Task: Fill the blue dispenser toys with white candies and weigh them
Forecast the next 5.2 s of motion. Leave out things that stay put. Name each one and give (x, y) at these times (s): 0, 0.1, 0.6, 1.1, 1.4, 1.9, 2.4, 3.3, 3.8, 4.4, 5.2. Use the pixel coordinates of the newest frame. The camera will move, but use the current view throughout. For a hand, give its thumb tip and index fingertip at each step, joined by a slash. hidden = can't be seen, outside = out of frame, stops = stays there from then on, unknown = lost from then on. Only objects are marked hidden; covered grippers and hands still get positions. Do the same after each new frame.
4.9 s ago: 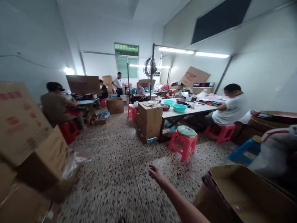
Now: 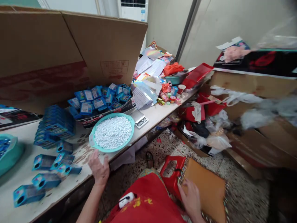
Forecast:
blue dispenser toy: (124, 98) (124, 98) (124, 98) (124, 98) (124, 98) (124, 98) (124, 98) (125, 98) (127, 101) (132, 106) (119, 115)
left hand: (106, 156)/(97, 149) (106, 146)/(94, 142) (112, 127)/(100, 128) (112, 126)/(100, 127) (113, 127)/(101, 126) (118, 124)/(109, 120) (114, 118)/(112, 117) (111, 115)/(111, 117) (104, 114)/(105, 117) (99, 116)/(101, 115) (98, 97)/(102, 100)

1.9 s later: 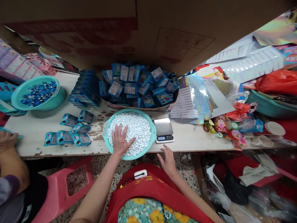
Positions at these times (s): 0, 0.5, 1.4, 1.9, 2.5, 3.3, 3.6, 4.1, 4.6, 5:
blue dispenser toy: (162, 98) (162, 98) (162, 97) (164, 105) (165, 118) (142, 123) (140, 123) (137, 120) (135, 120) (134, 122)
left hand: (134, 137)/(127, 126) (134, 127)/(133, 122) (133, 120)/(132, 121) (124, 119)/(125, 122) (117, 119)/(120, 119) (123, 106)/(127, 113) (122, 107)/(125, 114) (121, 102)/(124, 110) (119, 101)/(122, 105) (119, 103)/(123, 105)
right hand: (159, 154)/(161, 150) (158, 150)/(159, 145) (167, 100)/(169, 95) unknown

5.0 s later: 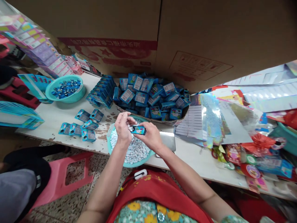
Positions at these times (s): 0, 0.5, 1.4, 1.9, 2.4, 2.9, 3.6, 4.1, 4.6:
blue dispenser toy: (138, 130) (139, 128) (158, 135) (150, 136) (138, 136) stops
left hand: (127, 113)/(130, 115) (130, 113)/(133, 112) (141, 131)/(140, 132) (130, 121)/(131, 125) (120, 118)/(124, 124) (121, 113)/(124, 120) (124, 111)/(127, 117) (125, 111)/(127, 117) (130, 112)/(131, 116)
right hand: (135, 135)/(138, 127) (137, 132)/(140, 125) (154, 137)/(158, 132) (147, 138)/(150, 132) (136, 138)/(137, 132) (135, 135)/(138, 129) (135, 133)/(137, 128) (136, 134)/(138, 129) (136, 133)/(139, 129)

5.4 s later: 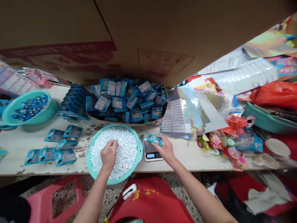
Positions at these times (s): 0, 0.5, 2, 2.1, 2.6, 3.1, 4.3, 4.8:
blue dispenser toy: (159, 101) (159, 101) (125, 145) (121, 147) (118, 147) (116, 145) (135, 139) (136, 143)
left hand: (116, 142)/(116, 143) (111, 141)/(103, 136) (88, 140)/(92, 143) (86, 141)/(90, 145) (84, 142)/(88, 145) (80, 138)/(88, 141) (120, 138)/(117, 134) (112, 138)/(112, 138)
right hand: (154, 142)/(156, 138) (158, 104)/(160, 97) (114, 156)/(115, 147) (109, 158)/(110, 149) (107, 157)/(106, 148) (104, 156)/(105, 146) (121, 148)/(125, 138) (121, 151)/(126, 142)

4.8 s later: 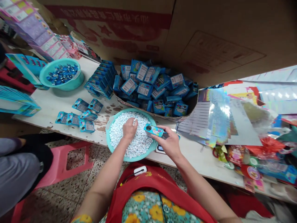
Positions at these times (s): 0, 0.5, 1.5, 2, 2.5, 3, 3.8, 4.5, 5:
blue dispenser toy: (176, 136) (176, 136) (176, 136) (176, 136) (176, 136) (176, 136) (176, 136) (177, 134) (123, 105)
blue dispenser toy: (155, 131) (137, 133) (140, 128) (137, 128) (139, 128) (140, 130) (154, 134) (213, 148) (180, 134)
left hand: (136, 120)/(135, 120) (120, 113)/(124, 120) (127, 108)/(128, 114) (124, 107)/(126, 111) (124, 108)/(127, 112) (127, 109)/(129, 114) (151, 116)/(151, 119) (181, 134)/(183, 128) (128, 108)/(120, 98)
right hand: (152, 135)/(156, 128) (134, 137)/(137, 128) (137, 131)/(140, 124) (134, 131)/(137, 124) (136, 132)/(139, 124) (137, 135)/(141, 126) (149, 138)/(153, 130) (206, 154)/(212, 147) (178, 138)/(182, 134)

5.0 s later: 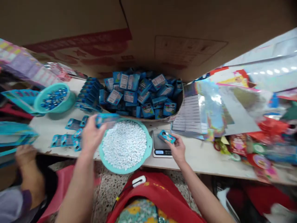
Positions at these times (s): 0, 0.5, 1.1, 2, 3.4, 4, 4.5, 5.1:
blue dispenser toy: (107, 120) (94, 126) stops
blue dispenser toy: hidden hidden (161, 99) (178, 142) (133, 142) (129, 141) (167, 138) (168, 138)
blue dispenser toy: hidden hidden hidden (168, 145) (191, 149) stops
left hand: (107, 122)/(99, 115) (97, 125)/(89, 122) (115, 132)/(113, 127) (136, 139)/(135, 134) (104, 126)/(113, 134) (98, 128)/(108, 137) (121, 133)/(122, 130) (127, 137)/(125, 134)
right hand: (167, 141)/(172, 136) (173, 112)/(177, 105) (162, 103)/(165, 96) (173, 148)/(178, 138) (129, 147)/(130, 137) (126, 147)/(127, 137) (165, 140)/(168, 135) (199, 150)/(204, 144)

